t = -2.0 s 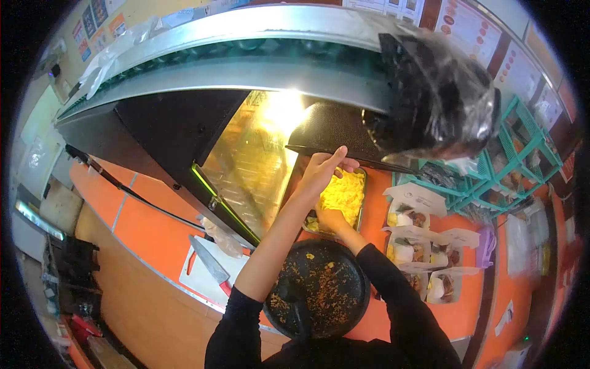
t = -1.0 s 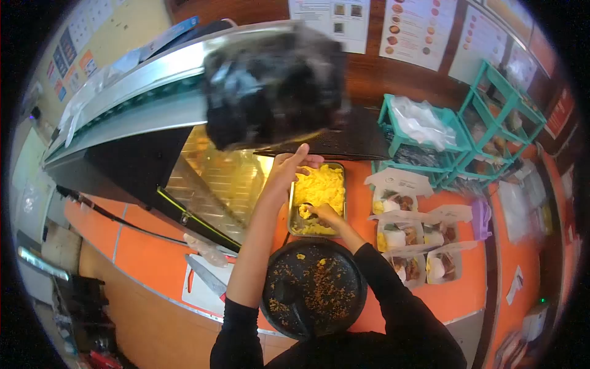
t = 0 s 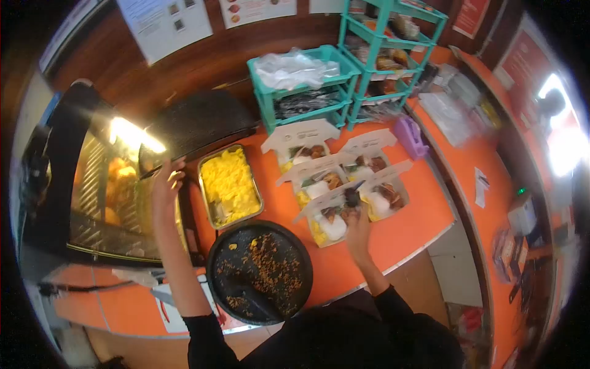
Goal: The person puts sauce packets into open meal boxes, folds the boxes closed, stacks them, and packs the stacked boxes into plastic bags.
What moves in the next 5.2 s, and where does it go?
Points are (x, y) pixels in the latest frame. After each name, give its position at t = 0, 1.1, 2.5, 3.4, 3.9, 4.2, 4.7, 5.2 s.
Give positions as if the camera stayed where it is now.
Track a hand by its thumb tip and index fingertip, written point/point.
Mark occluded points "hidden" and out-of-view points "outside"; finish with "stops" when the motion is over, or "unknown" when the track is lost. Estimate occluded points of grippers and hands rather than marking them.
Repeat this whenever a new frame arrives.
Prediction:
dark food warmer lid with window: (195, 127) (201, 132) (235, 181) stops
black serving spoon: (352, 198) (248, 180) hidden hidden hidden hidden hidden hidden
orange Mang Katsu meal box: (384, 198) (384, 198) (406, 221) (407, 218) (411, 214) (411, 214) (410, 214) (420, 209)
left hand: (166, 156)/(181, 159) (154, 165)/(157, 165) (394, 229)/(384, 225) (397, 226)/(387, 218) (402, 229)/(392, 222) (399, 215)/(391, 208) (398, 201)/(396, 201) (439, 211)/(430, 202)
right hand: (349, 212)/(357, 198) (236, 212)/(232, 191) (423, 217)/(431, 204) (425, 212)/(424, 213) (429, 208)/(425, 203) (422, 199)/(418, 193) (417, 193)/(414, 192) (420, 148)/(420, 150)

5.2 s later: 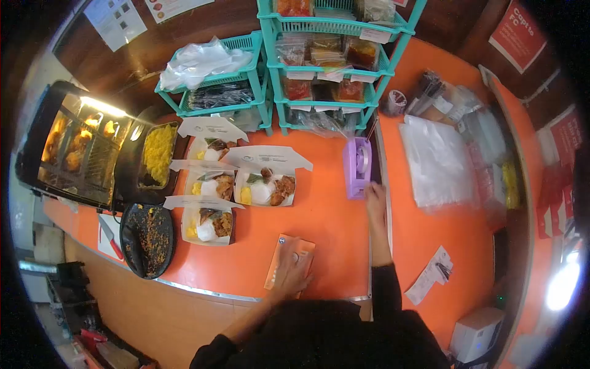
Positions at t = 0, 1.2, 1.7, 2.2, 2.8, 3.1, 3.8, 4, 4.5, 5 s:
orange Mang Katsu meal box: (289, 263) (351, 359) outside outside outside outside hidden hidden hidden hidden
orange Mang Katsu meal box: (265, 187) (265, 187) (265, 187) (283, 212) (286, 251) (293, 246) (293, 244) (293, 243) (298, 252) (293, 255)
left hand: (320, 279)/(318, 262) (330, 365)/(365, 350) (298, 233)/(293, 213) (292, 266)/(287, 241) (255, 251)/(243, 243) (270, 251)/(262, 248) (273, 229)/(273, 219) (271, 222)/(270, 215) (326, 272)/(320, 262) (305, 272)/(302, 242)
right hand: (362, 187)/(362, 190) (355, 362)/(383, 344) outside (339, 275)/(369, 262) (305, 254)/(328, 252) (310, 256)/(318, 261) (313, 239)/(318, 233) (318, 235)/(321, 231) (365, 183)/(372, 182) (360, 207)/(361, 207)

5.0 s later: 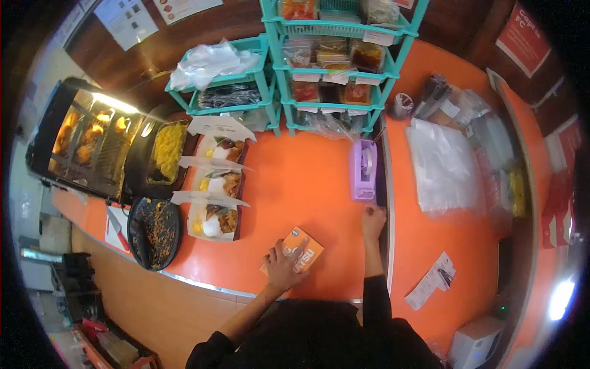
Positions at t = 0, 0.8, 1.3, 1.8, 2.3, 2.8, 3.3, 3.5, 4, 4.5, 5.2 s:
orange Mang Katsu meal box: (295, 253) (327, 233) (322, 237) (322, 237) (322, 237) (322, 237) (322, 237) (322, 237) (322, 237) (322, 237) (318, 251)
orange Mang Katsu meal box: (214, 221) (212, 220) (229, 251) (230, 251) (229, 243) (227, 243) (227, 243) (229, 243) (238, 257) (243, 258) (314, 220)
left hand: (306, 270)/(304, 240) (313, 255)/(300, 232) (210, 278)/(204, 273) (197, 270)/(199, 266) (198, 261)/(205, 260) (199, 258)/(202, 257) (197, 238)/(199, 235) (196, 236)/(194, 233) (266, 269)/(260, 264) (258, 268)/(238, 249) (318, 241)/(305, 208)
right hand: (364, 208)/(364, 207) (214, 203)/(210, 175) (226, 251)/(235, 230) (230, 252)/(236, 247) (226, 237)/(228, 221) (228, 237)/(227, 224) (229, 230)/(231, 224) (229, 228)/(231, 221) (367, 193)/(375, 190) (366, 201)/(364, 203) (322, 235)/(328, 222)

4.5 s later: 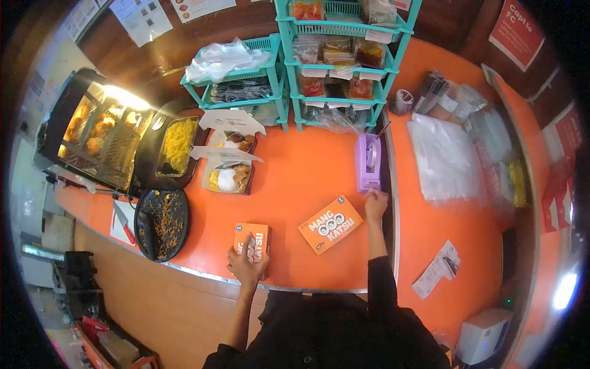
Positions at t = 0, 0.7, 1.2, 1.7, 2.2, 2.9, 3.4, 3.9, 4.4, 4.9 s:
orange Mang Katsu meal box: (330, 225) (326, 239) hidden hidden hidden hidden hidden hidden hidden hidden
orange Mang Katsu meal box: (251, 247) (322, 206) (321, 214) (319, 222) stops
orange Mang Katsu meal box: (228, 176) (228, 176) (226, 175) (237, 203) (241, 199) (246, 214) (244, 215) (234, 229) (250, 238) (252, 234)
left hand: (267, 256)/(247, 236) (327, 224)/(314, 192) (336, 237)/(331, 211) (234, 235)/(218, 226) (203, 219)/(195, 221) (213, 234)/(208, 225) (211, 212)/(208, 208) (238, 215)/(233, 209) (269, 251)/(260, 230) (259, 253)/(250, 221)
right hand: (372, 191)/(369, 194) (330, 222)/(336, 210) (230, 150)/(228, 136) (220, 229)/(223, 203) (246, 194)/(262, 184) (262, 217)/(268, 210) (241, 200)/(244, 199) (259, 216)/(261, 206) (373, 177)/(373, 180) (345, 188)/(344, 188)

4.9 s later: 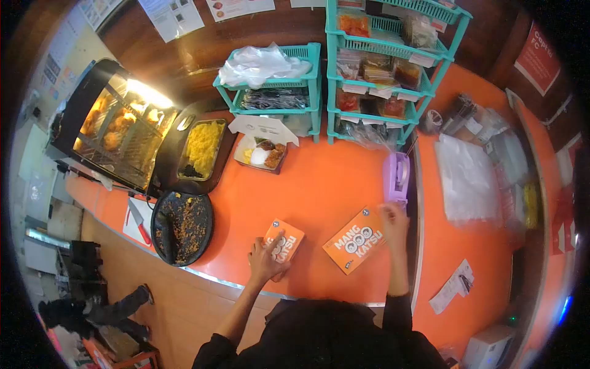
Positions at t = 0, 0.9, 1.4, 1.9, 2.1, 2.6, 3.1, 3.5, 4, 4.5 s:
orange Mang Katsu meal box: (280, 245) (308, 222) (312, 226) stops
orange Mang Katsu meal box: (261, 153) (258, 151) (260, 206) (266, 208) (260, 211) (259, 208) (256, 213) (254, 229) (248, 232) (320, 216)
left hand: (287, 265)/(281, 234) (302, 231)/(297, 206) (231, 223)/(228, 219) (241, 217)/(236, 221) (228, 221)/(226, 214) (229, 201)/(226, 194) (240, 190)/(236, 183) (279, 232)/(276, 217) (256, 247)/(247, 215) (328, 251)/(330, 213)
right hand: (380, 209)/(379, 209) (267, 137)/(274, 123) (266, 207)/(273, 185) (275, 205)/(285, 207) (272, 205)/(277, 201) (263, 189)/(266, 185) (266, 192)/(269, 188) (412, 194)/(415, 196) (397, 207)/(397, 207) (331, 239)/(334, 238)

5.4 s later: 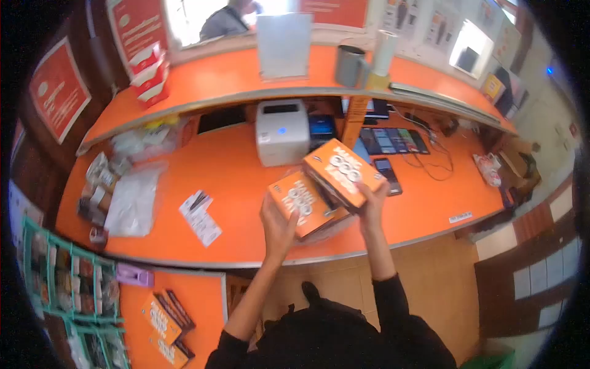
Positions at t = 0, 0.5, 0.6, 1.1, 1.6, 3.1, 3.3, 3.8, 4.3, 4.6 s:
orange Mang Katsu meal box: (300, 202) (287, 202) (284, 202) (281, 205) (293, 201) hidden hidden hidden hidden hidden
orange Mang Katsu meal box: (162, 320) (162, 320) (162, 320) (162, 320) (162, 320) (293, 192) (294, 190) (300, 185) (288, 192) (266, 207)
orange Mang Katsu meal box: (344, 173) (323, 173) (322, 174) (322, 178) (330, 179) (336, 173) (336, 173) (335, 173) (334, 167) (297, 194)
left hand: (294, 213)/(267, 197) (294, 200)/(275, 189) (291, 197)/(273, 187) (284, 197)/(272, 193) (292, 194)/(275, 187) (276, 206)/(283, 162) (284, 199)/(270, 182) (289, 196)/(272, 185) (287, 203)/(270, 190) (172, 326)/(149, 334)
right hand: (360, 183)/(371, 175) (344, 171)/(354, 169) (336, 158)/(337, 154) (331, 154)/(325, 154) (335, 154)/(328, 158) (284, 234)/(313, 204) (287, 227)/(312, 200) (343, 171)/(347, 173) (351, 166)/(357, 160) (178, 291)/(161, 291)

